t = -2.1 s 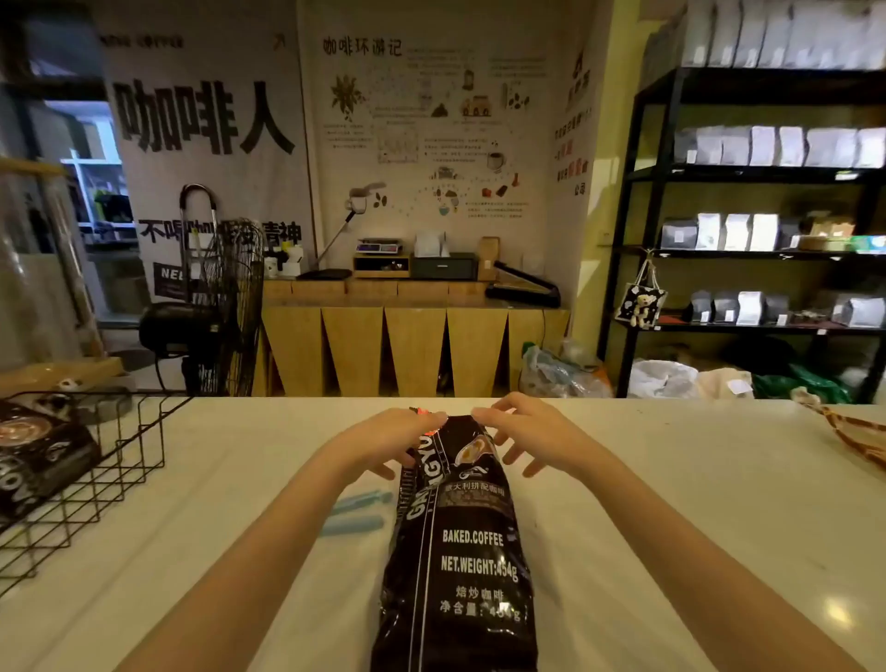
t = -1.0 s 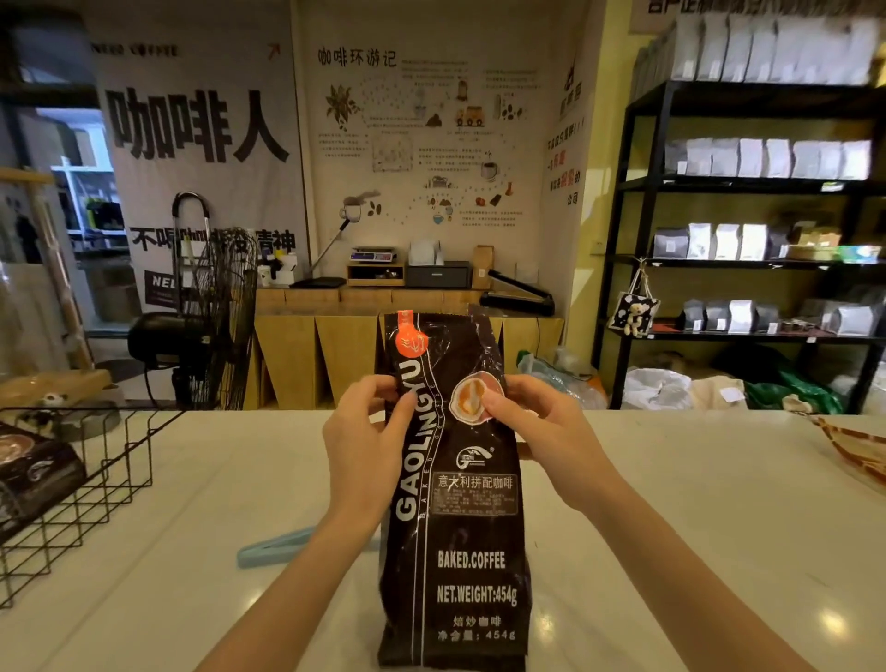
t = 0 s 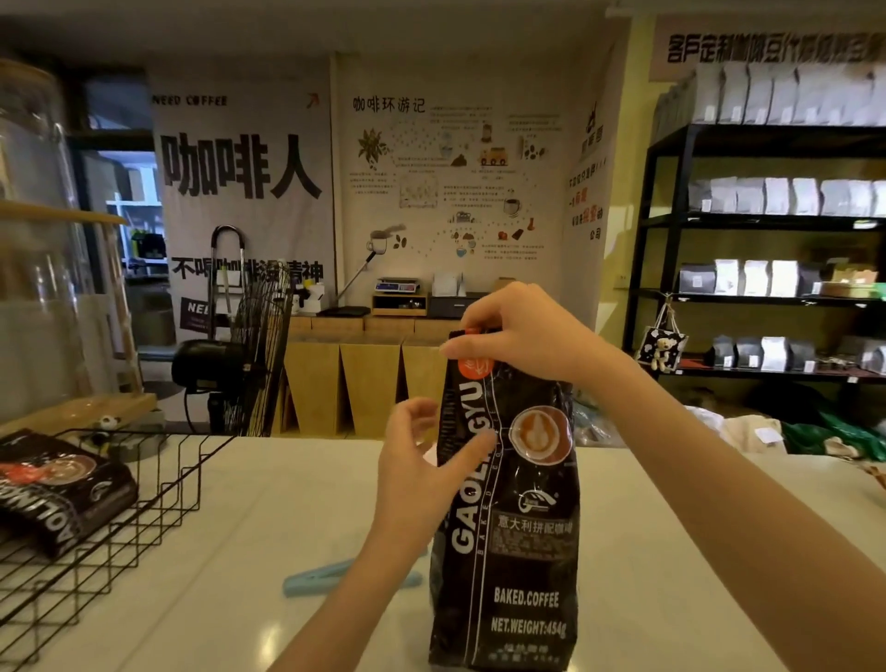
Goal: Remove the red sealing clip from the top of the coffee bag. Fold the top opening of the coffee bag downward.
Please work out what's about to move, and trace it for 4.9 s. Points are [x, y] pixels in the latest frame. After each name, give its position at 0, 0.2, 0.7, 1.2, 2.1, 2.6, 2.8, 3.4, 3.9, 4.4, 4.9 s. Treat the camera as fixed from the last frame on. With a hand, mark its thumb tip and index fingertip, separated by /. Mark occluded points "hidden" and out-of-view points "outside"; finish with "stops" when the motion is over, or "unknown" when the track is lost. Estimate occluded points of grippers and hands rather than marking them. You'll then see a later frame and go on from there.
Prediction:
dark brown coffee bag: [507, 504] [509, 508] [518, 505] [523, 496] [515, 508] [501, 517] [494, 523] [505, 524] [510, 526] stops
left hand: [498, 440]/[451, 404] [532, 483]/[475, 430] [541, 519]/[493, 461] [539, 510]/[492, 465] [570, 331]/[539, 273] [568, 312]/[539, 331] [549, 302]/[521, 335] [557, 298]/[535, 332] [560, 302]/[554, 339] [493, 422]/[435, 365] [484, 419]/[469, 358]
right hand: [436, 343]/[457, 352] [444, 339]/[449, 343] [467, 319]/[472, 326] [462, 318]/[472, 324] [509, 489]/[518, 438] [490, 499]/[502, 447] [484, 507]/[495, 457] [531, 503]/[555, 457] [559, 533]/[555, 524] [560, 521]/[555, 504] [546, 443]/[570, 370]

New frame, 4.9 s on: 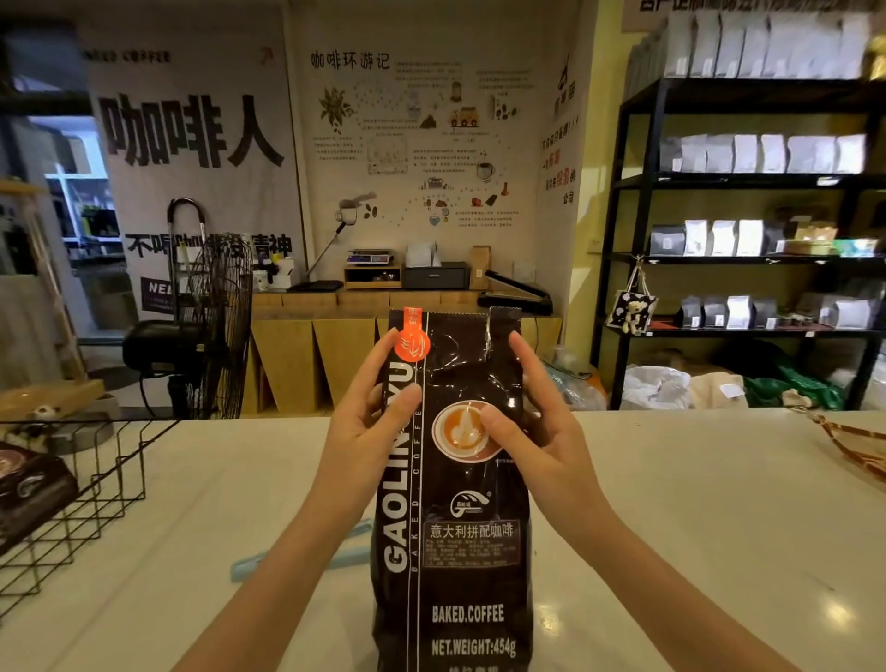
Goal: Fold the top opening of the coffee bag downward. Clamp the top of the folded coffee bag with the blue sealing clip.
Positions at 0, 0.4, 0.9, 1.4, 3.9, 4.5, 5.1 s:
dark brown coffee bag: [454, 499] [463, 496] [462, 528] [463, 533] [448, 538] stops
light blue sealing clip: [345, 549] [345, 549] [345, 549] [345, 549] hidden [435, 376] [424, 380]
left hand: [420, 389]/[404, 324] [417, 386]/[423, 336] [434, 414]/[427, 356] [433, 401]/[436, 405] [434, 400]/[435, 400] [431, 401]/[428, 387] [433, 406]/[429, 386]
right hand: [486, 411]/[510, 333] [501, 392]/[493, 354] [506, 416]/[495, 361] [510, 404]/[490, 382] [505, 468]/[494, 459] [524, 370]/[511, 358] [509, 363]/[502, 364]

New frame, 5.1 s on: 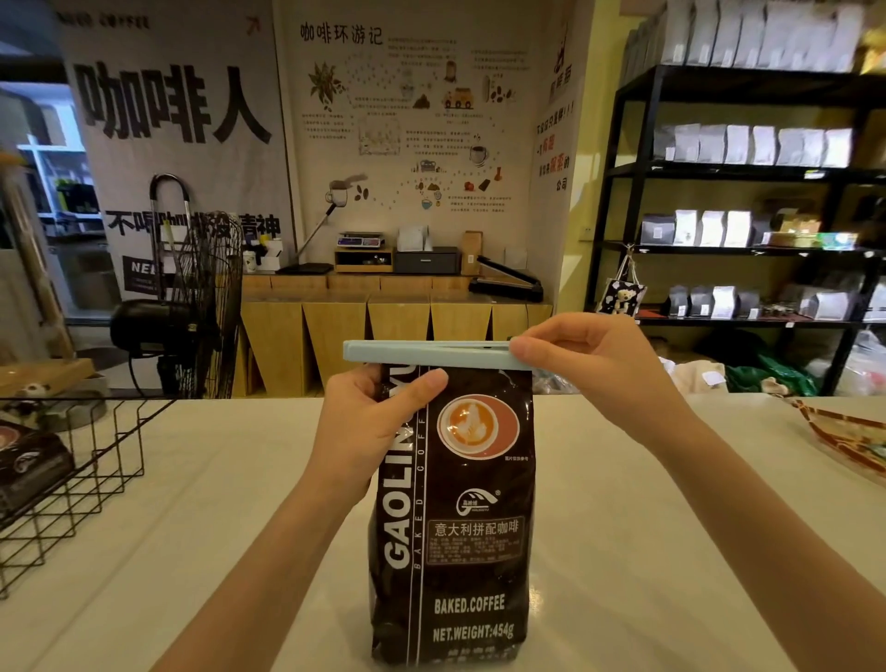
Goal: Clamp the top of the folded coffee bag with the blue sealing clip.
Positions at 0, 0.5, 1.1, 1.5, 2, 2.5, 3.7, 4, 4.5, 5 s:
light blue sealing clip: [440, 353] [432, 374] [439, 373] [436, 371] [431, 383] [432, 391] [470, 402] [459, 388] [476, 394] [542, 395]
left hand: [440, 382]/[436, 364] [417, 355]/[421, 317] [427, 367]/[430, 356] [383, 400]/[396, 333] [389, 402]/[379, 297] [377, 390]/[393, 367] [422, 401]/[428, 381] [421, 390]/[423, 380] [445, 400]/[426, 388] [565, 373]/[560, 373]
right hand: [513, 342]/[507, 344] [496, 386]/[474, 367] [452, 376]/[434, 349] [459, 381]/[425, 348] [431, 399]/[405, 347] [471, 381]/[458, 370] [512, 373]/[496, 379] [522, 367]/[497, 364] [533, 408]/[524, 387] [532, 413]/[519, 380]

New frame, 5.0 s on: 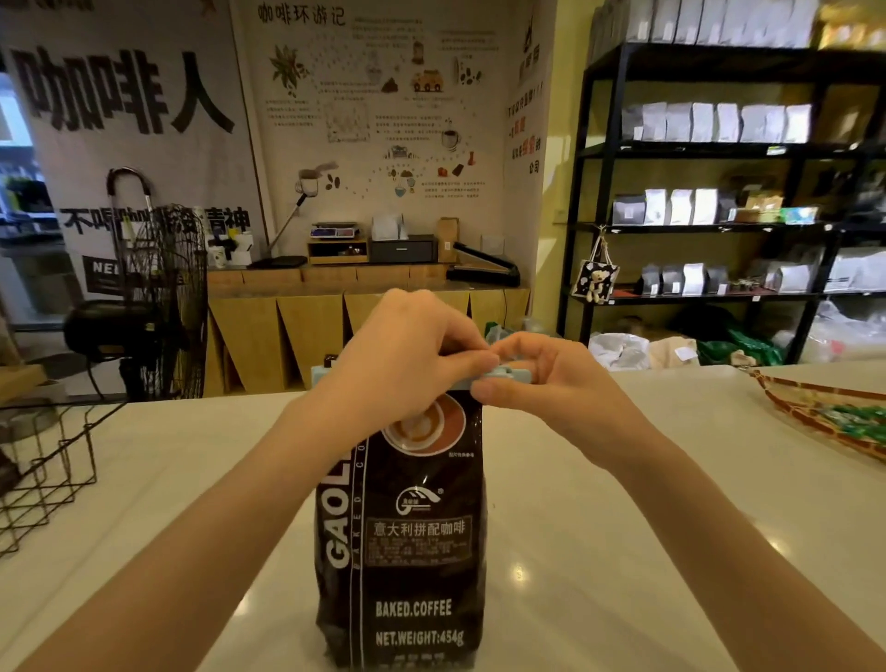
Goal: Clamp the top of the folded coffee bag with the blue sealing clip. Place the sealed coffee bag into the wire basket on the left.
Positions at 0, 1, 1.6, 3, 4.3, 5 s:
dark brown coffee bag: [401, 513] [407, 520] [406, 520] [406, 514] outside outside
light blue sealing clip: [482, 376] [507, 382] [496, 380] [424, 379] outside outside
left hand: [509, 352]/[506, 353] [515, 379]/[518, 364] [499, 388]/[516, 356] [369, 588]/[375, 471] outside outside
right hand: [474, 394]/[466, 362] [485, 393]/[482, 374] [485, 389]/[485, 372] [460, 528]/[462, 413] outside outside

